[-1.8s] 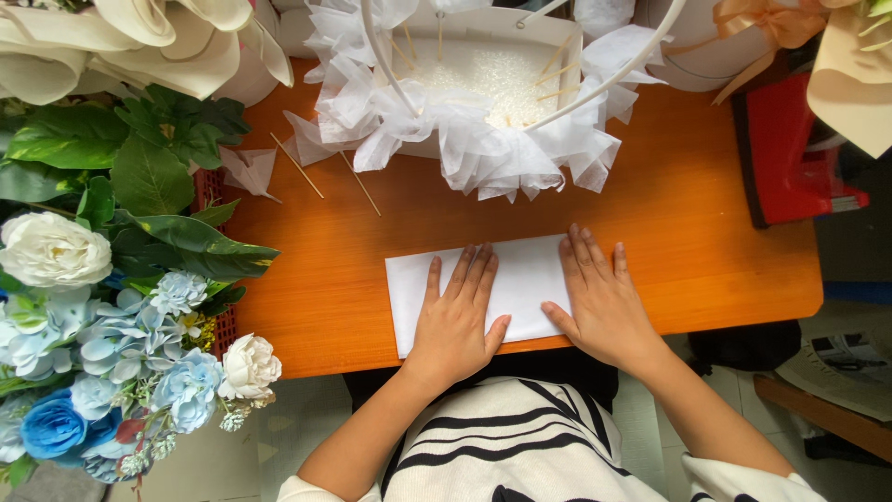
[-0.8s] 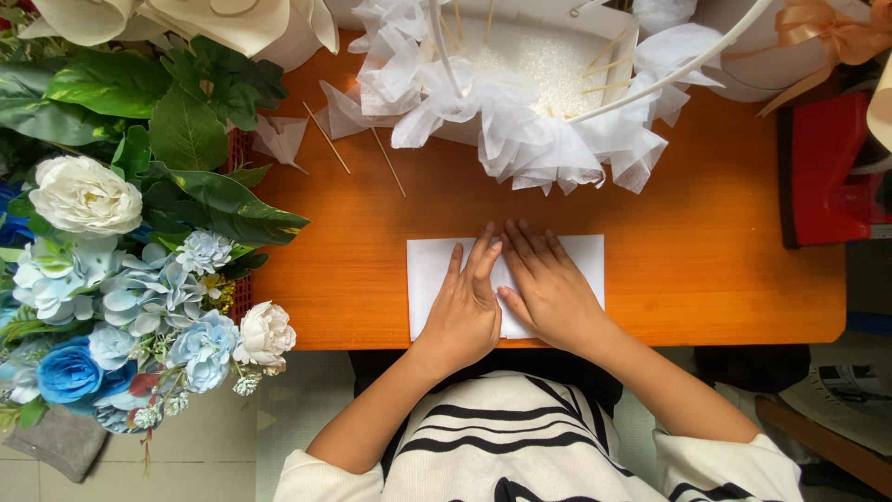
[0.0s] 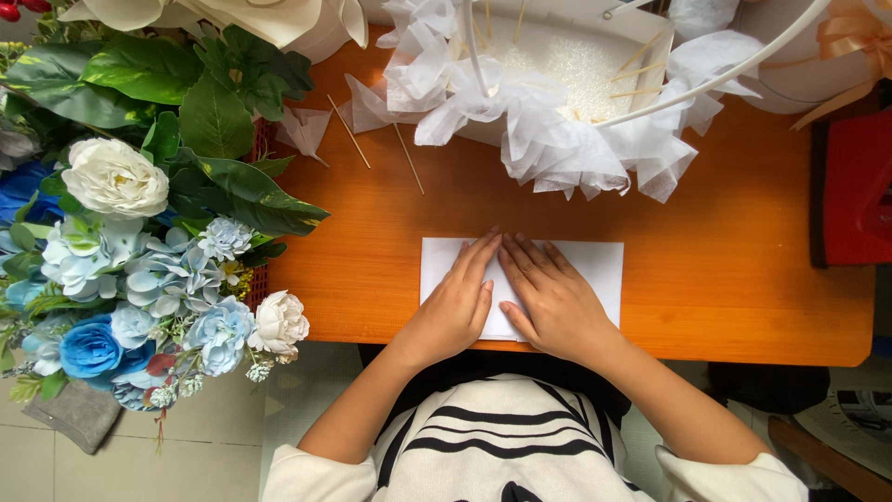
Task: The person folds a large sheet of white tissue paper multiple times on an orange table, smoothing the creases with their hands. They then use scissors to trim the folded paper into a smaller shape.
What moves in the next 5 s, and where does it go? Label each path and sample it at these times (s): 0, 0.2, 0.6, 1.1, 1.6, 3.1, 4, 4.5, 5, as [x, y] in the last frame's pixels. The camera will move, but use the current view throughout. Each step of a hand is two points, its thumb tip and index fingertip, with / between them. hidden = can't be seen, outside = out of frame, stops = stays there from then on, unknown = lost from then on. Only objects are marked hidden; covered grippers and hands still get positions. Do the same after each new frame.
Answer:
left hand: [486, 284]/[500, 237] [481, 293]/[485, 247] [458, 341]/[462, 290] [428, 326]/[444, 287] [443, 334]/[425, 279] [469, 283]/[475, 249] [509, 319]/[515, 255] [526, 304]/[528, 245] [531, 308]/[533, 251]
right hand: [501, 305]/[498, 252] [500, 306]/[498, 253] [501, 306]/[498, 253] [500, 307]/[497, 254] [503, 308]/[497, 256] [503, 307]/[496, 255] [540, 287]/[544, 226] [534, 288]/[544, 225] [570, 276]/[580, 223]

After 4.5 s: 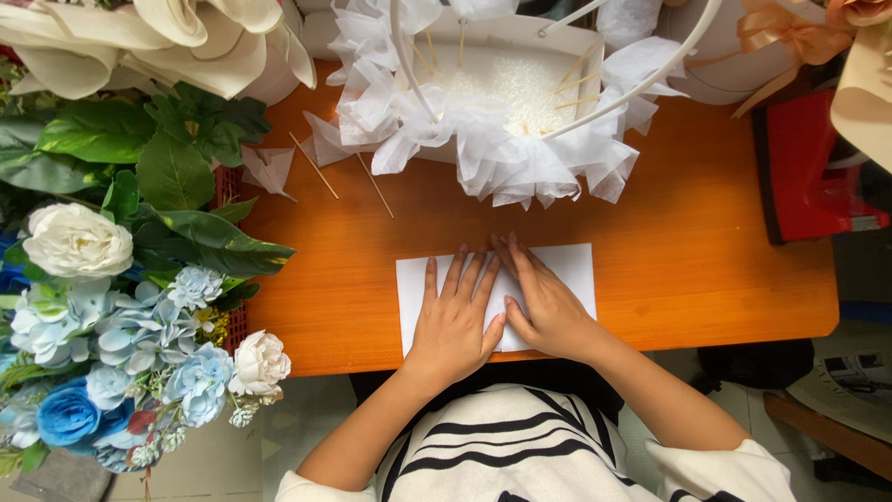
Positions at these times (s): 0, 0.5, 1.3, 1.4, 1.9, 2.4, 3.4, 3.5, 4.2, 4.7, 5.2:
left hand: [502, 316]/[497, 259] [507, 319]/[502, 263] [498, 323]/[474, 254] [496, 326]/[465, 252] [441, 310]/[447, 269] [436, 353]/[403, 265] [507, 328]/[495, 257] [512, 337]/[508, 269] [514, 339]/[504, 267] [415, 315]/[403, 273] [419, 322]/[410, 276]
right hand: [508, 299]/[508, 238] [541, 283]/[543, 231] [486, 302]/[479, 270] [486, 301]/[478, 273] [478, 306]/[470, 280] [477, 317]/[470, 279] [525, 289]/[522, 229] [529, 285]/[522, 231] [547, 293]/[533, 272] [521, 314]/[513, 282] [515, 321]/[518, 279]

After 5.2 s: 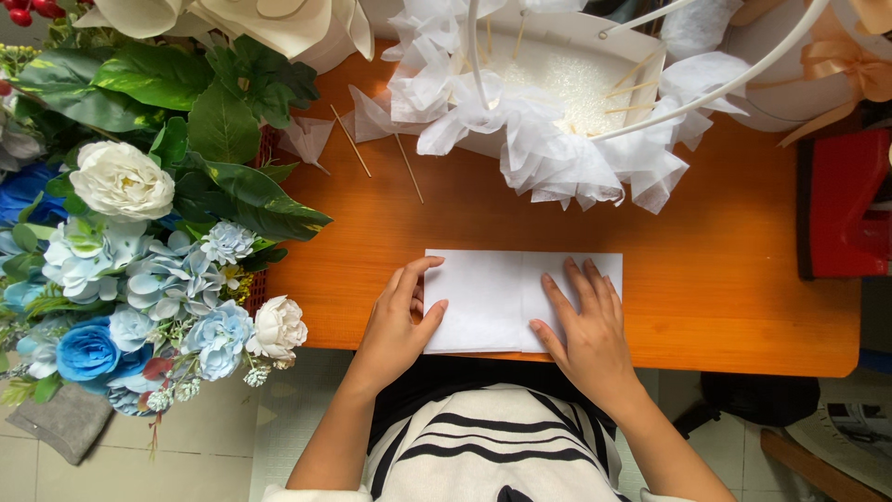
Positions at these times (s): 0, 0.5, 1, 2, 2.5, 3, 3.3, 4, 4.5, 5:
folded white tissue paper: [521, 303] [520, 296] [522, 292] [525, 299] [515, 313] [525, 318] [538, 296] [544, 275] [504, 292] [505, 286]
left hand: [439, 307]/[436, 261] [473, 307]/[487, 254] [521, 314]/[524, 254] [495, 285]/[483, 239] [481, 295]/[505, 296] [477, 304]/[493, 303] [461, 314]/[485, 306] [502, 275]/[489, 262] [478, 247]/[477, 239] [510, 280]/[507, 240]
right hand: [533, 320]/[542, 279] [525, 320]/[538, 272] [526, 319]/[526, 265] [543, 342]/[525, 319] [510, 387]/[524, 340] [545, 354]/[537, 339] [561, 337]/[548, 329] [580, 284]/[637, 239] [534, 279]/[539, 238] [531, 278]/[533, 250]

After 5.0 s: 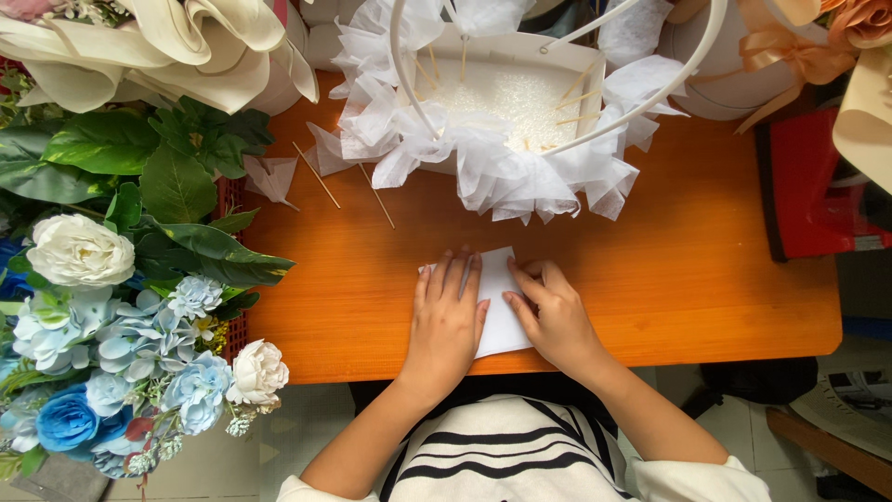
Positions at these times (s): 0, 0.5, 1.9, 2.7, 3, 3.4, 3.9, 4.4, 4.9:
left hand: [486, 298]/[479, 258] [504, 314]/[498, 261] [512, 324]/[497, 262] [513, 329]/[494, 263] [509, 331]/[481, 263] [463, 341]/[434, 273] [457, 365]/[418, 271] [437, 327]/[407, 271] [446, 294]/[420, 254]
right hand: [508, 292]/[506, 264] [508, 293]/[505, 264] [510, 288]/[508, 267] [510, 292]/[499, 243] [498, 309]/[490, 259] [514, 346]/[494, 266] [520, 362]/[492, 267] [518, 364]/[493, 261] [522, 363]/[509, 247]

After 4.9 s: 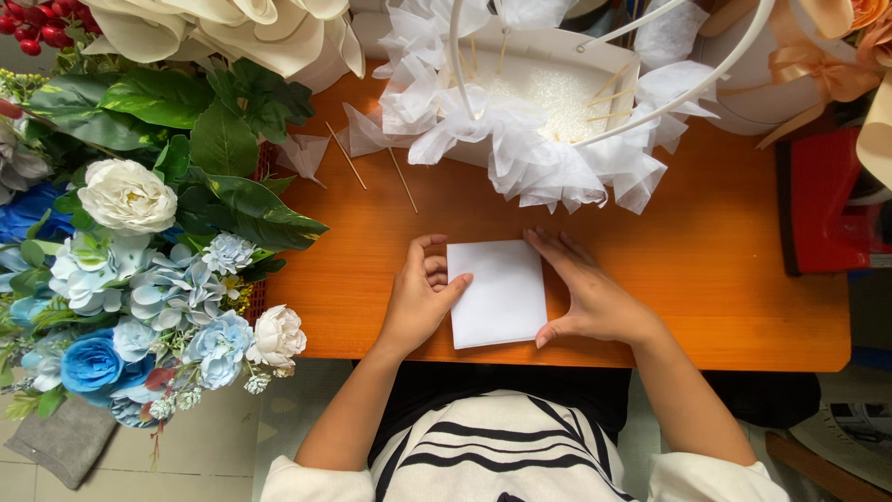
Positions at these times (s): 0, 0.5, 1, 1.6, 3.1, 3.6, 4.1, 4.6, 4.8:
folded white tissue paper: [496, 293] [510, 295] [513, 289] [514, 262] [502, 252] stops
black-handled scissors: hidden hidden hidden hidden outside outside [793, 114] [870, 245] [716, 239]
left hand: [465, 279]/[442, 239] [497, 269]/[495, 230] [481, 282]/[480, 258] [485, 262]/[478, 230] [474, 247]/[468, 221] stops
right hand: [535, 351]/[530, 237] [536, 292]/[530, 262] [544, 289]/[545, 260] [559, 255]/[557, 252] outside unknown

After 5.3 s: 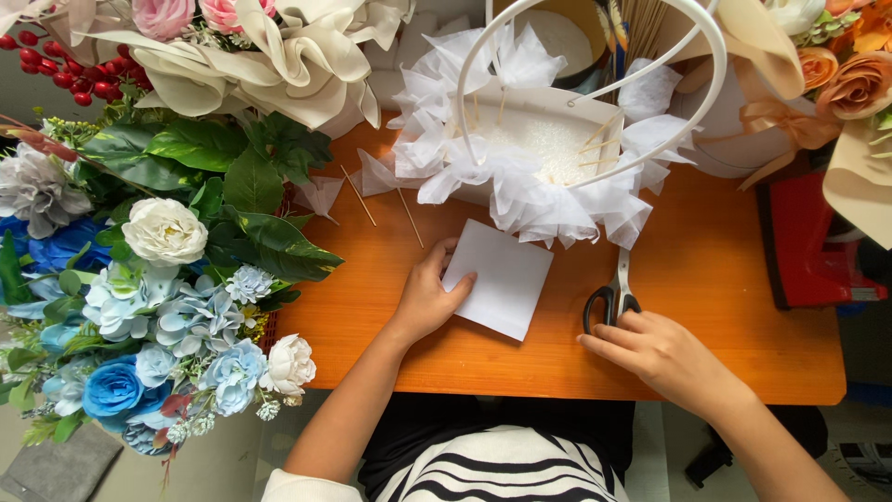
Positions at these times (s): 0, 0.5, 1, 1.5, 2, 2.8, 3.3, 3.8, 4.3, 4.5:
folded white tissue paper: [498, 279] [482, 295] [461, 306] [446, 298] [450, 293] [452, 274] [462, 287] [476, 305] [476, 315] [475, 317]
black-handled scissors: [619, 293] [632, 300] [640, 306] [664, 317] [695, 362] [611, 413] [598, 399] [614, 373] stops
left hand: [471, 275]/[466, 244] [455, 291]/[458, 263] [446, 307]/[457, 277] [431, 296]/[443, 271] [433, 287]/[443, 258] [424, 273]/[418, 239] [430, 282]/[423, 255] [441, 294]/[439, 272] [434, 302]/[435, 283] [434, 305]/[437, 288]
right hand: [617, 341]/[588, 335] [631, 355]/[615, 338] [635, 343]/[651, 304] [671, 358]/[684, 307] [678, 394]/[684, 371] [669, 442]/[577, 436] [645, 425]/[565, 421] [664, 405]/[571, 388] [673, 410]/[578, 392] [668, 413]/[577, 395]

